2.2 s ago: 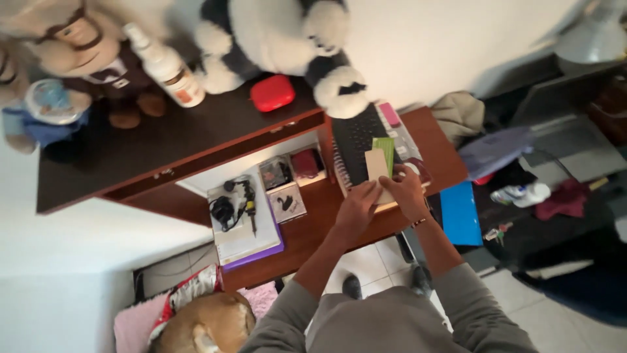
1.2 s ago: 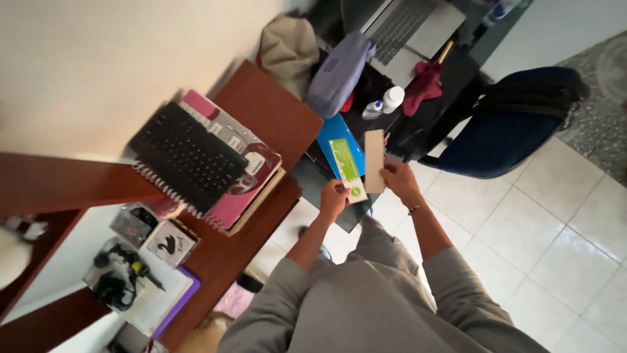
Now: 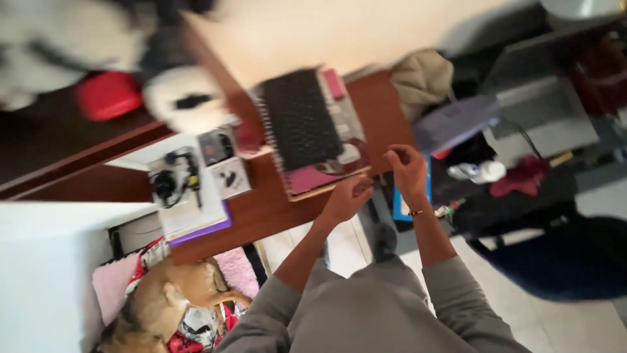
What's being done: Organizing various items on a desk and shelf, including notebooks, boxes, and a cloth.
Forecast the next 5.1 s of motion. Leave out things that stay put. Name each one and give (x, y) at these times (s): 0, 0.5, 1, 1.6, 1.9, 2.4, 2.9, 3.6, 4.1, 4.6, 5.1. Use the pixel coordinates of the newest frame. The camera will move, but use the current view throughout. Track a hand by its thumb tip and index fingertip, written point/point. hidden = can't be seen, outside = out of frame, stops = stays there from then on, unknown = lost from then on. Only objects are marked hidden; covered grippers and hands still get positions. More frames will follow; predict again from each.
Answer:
black keyboard: (300, 120) (298, 122) (321, 145) (424, 229) (422, 226) (417, 194) (402, 201) (402, 201) (402, 201) (402, 201) hidden
green and maroon spiral notebook: (270, 135) (270, 135) (270, 135) (270, 135) (270, 135) (270, 135) (270, 135) (292, 133) (305, 145) (365, 170) (421, 215)
left hand: (373, 190)/(371, 180) (309, 188)/(293, 161) (312, 187)/(304, 172) (399, 236)/(395, 214) (404, 235)/(396, 222) (393, 224)/(384, 219) (391, 222)/(383, 212) (294, 184)/(278, 164) (276, 178)/(264, 162) (331, 204)/(324, 183) (392, 236)/(387, 219)
right hand: (389, 154)/(388, 149) (313, 159)/(327, 142) (349, 166)/(357, 157) (459, 250)/(459, 241) (451, 243)/(451, 237) (427, 223)/(429, 220) (422, 212)/(424, 211) (318, 159)/(332, 138) (331, 163)/(340, 155) (388, 201)/(399, 191) (442, 253)/(453, 241)

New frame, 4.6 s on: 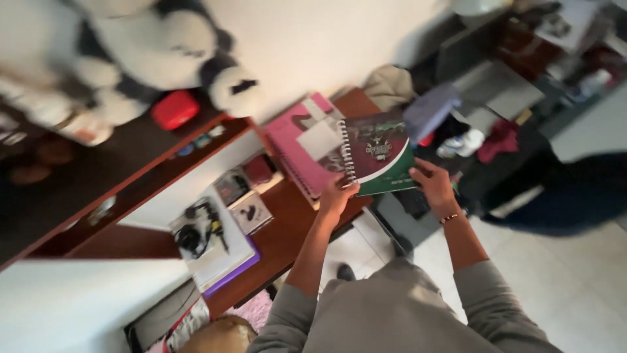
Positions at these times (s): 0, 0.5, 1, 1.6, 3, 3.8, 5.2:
green and maroon spiral notebook: (379, 154) (439, 186) (420, 191) (418, 179) stops
white square paper: (319, 140) (319, 140) (319, 140) (319, 140) (398, 162) (466, 176) (459, 168)
pink Barbie guitar notebook: (309, 147) (309, 147) (309, 147) (309, 147) (309, 147) (309, 147) (320, 140)
left hand: (361, 185)/(349, 174) (422, 208)/(411, 197) (413, 216)/(401, 211) (409, 204)/(394, 198) (386, 172)/(387, 168) (458, 172)/(442, 168) (325, 190)/(304, 184)
right hand: (408, 170)/(414, 162) (472, 208)/(476, 197) (451, 202)/(453, 199) (447, 181)/(446, 177) (418, 162)/(414, 163) (478, 181)/(479, 181) (358, 144)/(361, 147)

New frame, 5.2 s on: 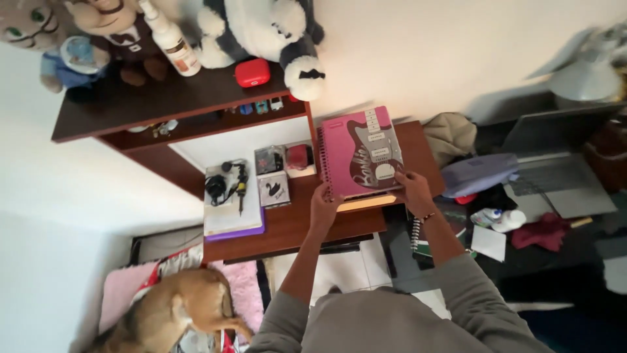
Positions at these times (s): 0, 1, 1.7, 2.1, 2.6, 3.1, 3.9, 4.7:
pink Barbie guitar notebook: (362, 153) (446, 247) (434, 249) (436, 237) stops
whale pattern notebook: hidden (351, 148) (351, 148) (351, 148) (351, 148) (352, 147) (356, 143) (308, 242)
left hand: (346, 197)/(330, 185) (414, 267)/(409, 261) (406, 272)/(400, 266) (406, 255)/(393, 245) (365, 200)/(360, 192) (350, 174)/(334, 169) (351, 166)/(349, 168) (296, 252)/(290, 243)
right hand: (394, 172)/(397, 176) (461, 277)/(470, 275) (453, 262)/(463, 263) (463, 252)/(473, 250) (404, 186)/(406, 180) (351, 191)/(358, 177) (366, 185)/(374, 176) (341, 225)/(337, 226)

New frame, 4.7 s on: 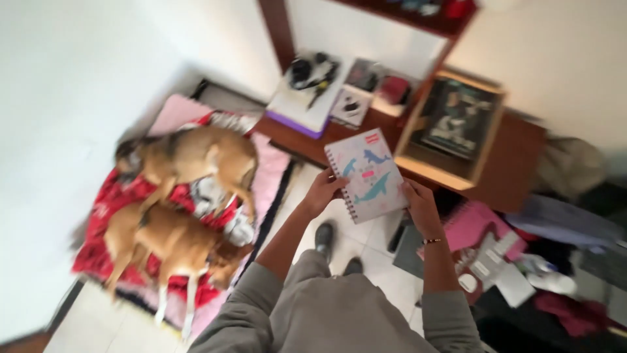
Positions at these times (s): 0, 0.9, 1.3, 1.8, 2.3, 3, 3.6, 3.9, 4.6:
whale pattern notebook: (366, 176) (344, 154) (342, 139) (347, 126) (347, 126) (347, 126) (347, 126) hidden hidden
dark illustrated notebook with lettering: (458, 118) (458, 118) (458, 118) (469, 104) (474, 104) (379, 134) (341, 146) (344, 146) (336, 131)
left hand: (353, 177)/(349, 166) (328, 166)/(328, 164) (334, 165)/(332, 169) (445, 136)/(441, 122) (458, 119)/(446, 113) (357, 137)/(359, 133) (329, 160)/(330, 161) (327, 163)/(328, 165) (449, 150)/(441, 135)
right hand: (406, 182)/(399, 180) (362, 168)/(369, 169) (364, 162)/(361, 164) (447, 148)/(457, 145) (451, 147)/(460, 146) (407, 145)/(413, 140) (352, 168)/(355, 168) (354, 167)/(359, 172) (454, 146)/(462, 145)

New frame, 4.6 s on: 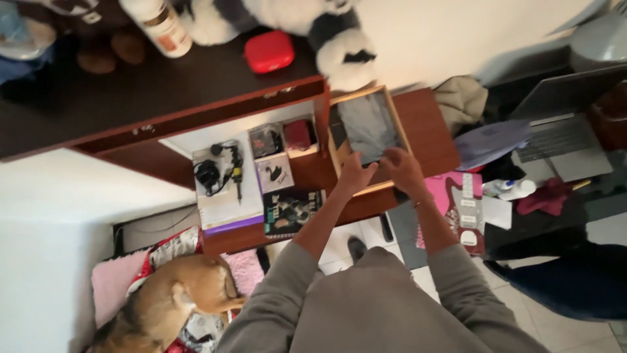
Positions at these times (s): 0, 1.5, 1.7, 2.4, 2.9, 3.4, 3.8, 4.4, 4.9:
gray-blue marbled notebook: (369, 127) (333, 171) (306, 195) (291, 219) (292, 215) (287, 207) stops
black book with gold stripe: (339, 140) (339, 140) (339, 140) (339, 140) (339, 140) (353, 133) (355, 132) (375, 136) (312, 191)
left hand: (379, 165)/(362, 154) (315, 209)/(311, 201) (295, 229)/(292, 222) (291, 235)/(287, 232) (297, 234)/(294, 235) (360, 176)/(354, 157) (359, 174)/(353, 157) (363, 154)/(344, 148) (299, 208)/(299, 206)
right hand: (379, 159)/(384, 151) (359, 189)/(359, 175) (332, 213)/(331, 191) (312, 226)/(318, 213) (340, 197)/(332, 184) (373, 154)/(381, 146) (374, 147)/(384, 140) (410, 145)/(404, 146) (346, 184)/(347, 179)

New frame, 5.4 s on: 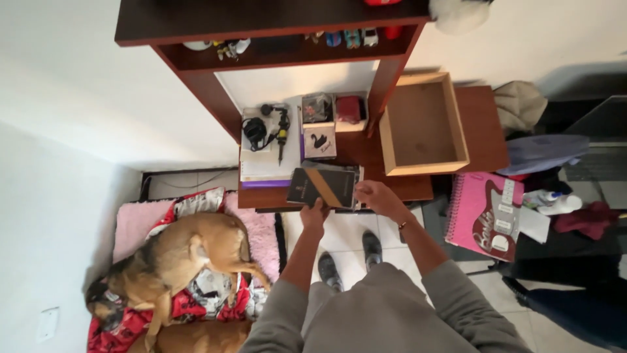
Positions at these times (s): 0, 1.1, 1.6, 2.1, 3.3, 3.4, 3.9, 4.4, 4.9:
shallow wooden box: (423, 124) (424, 121) (412, 127) (488, 180) outside outside outside (620, 245) (626, 240)
maroon cloth: (584, 221) (584, 221) (584, 221) (584, 221) (600, 212) (590, 215) (586, 194) (598, 189) (589, 193)
left hand: (319, 198)/(318, 202) (404, 130)/(384, 134) (380, 142)/(371, 142) (450, 175)/(440, 174) (625, 222)/(609, 224) (615, 223)/(601, 223) (615, 207)/(606, 200) outside/(620, 195) (621, 208)/(612, 201)
right hand: (353, 194)/(356, 187) (463, 125)/(464, 119) (450, 149)/(448, 146) (518, 217)/(519, 211) outside outside outside (619, 277)/(617, 277) (611, 260)/(610, 266)

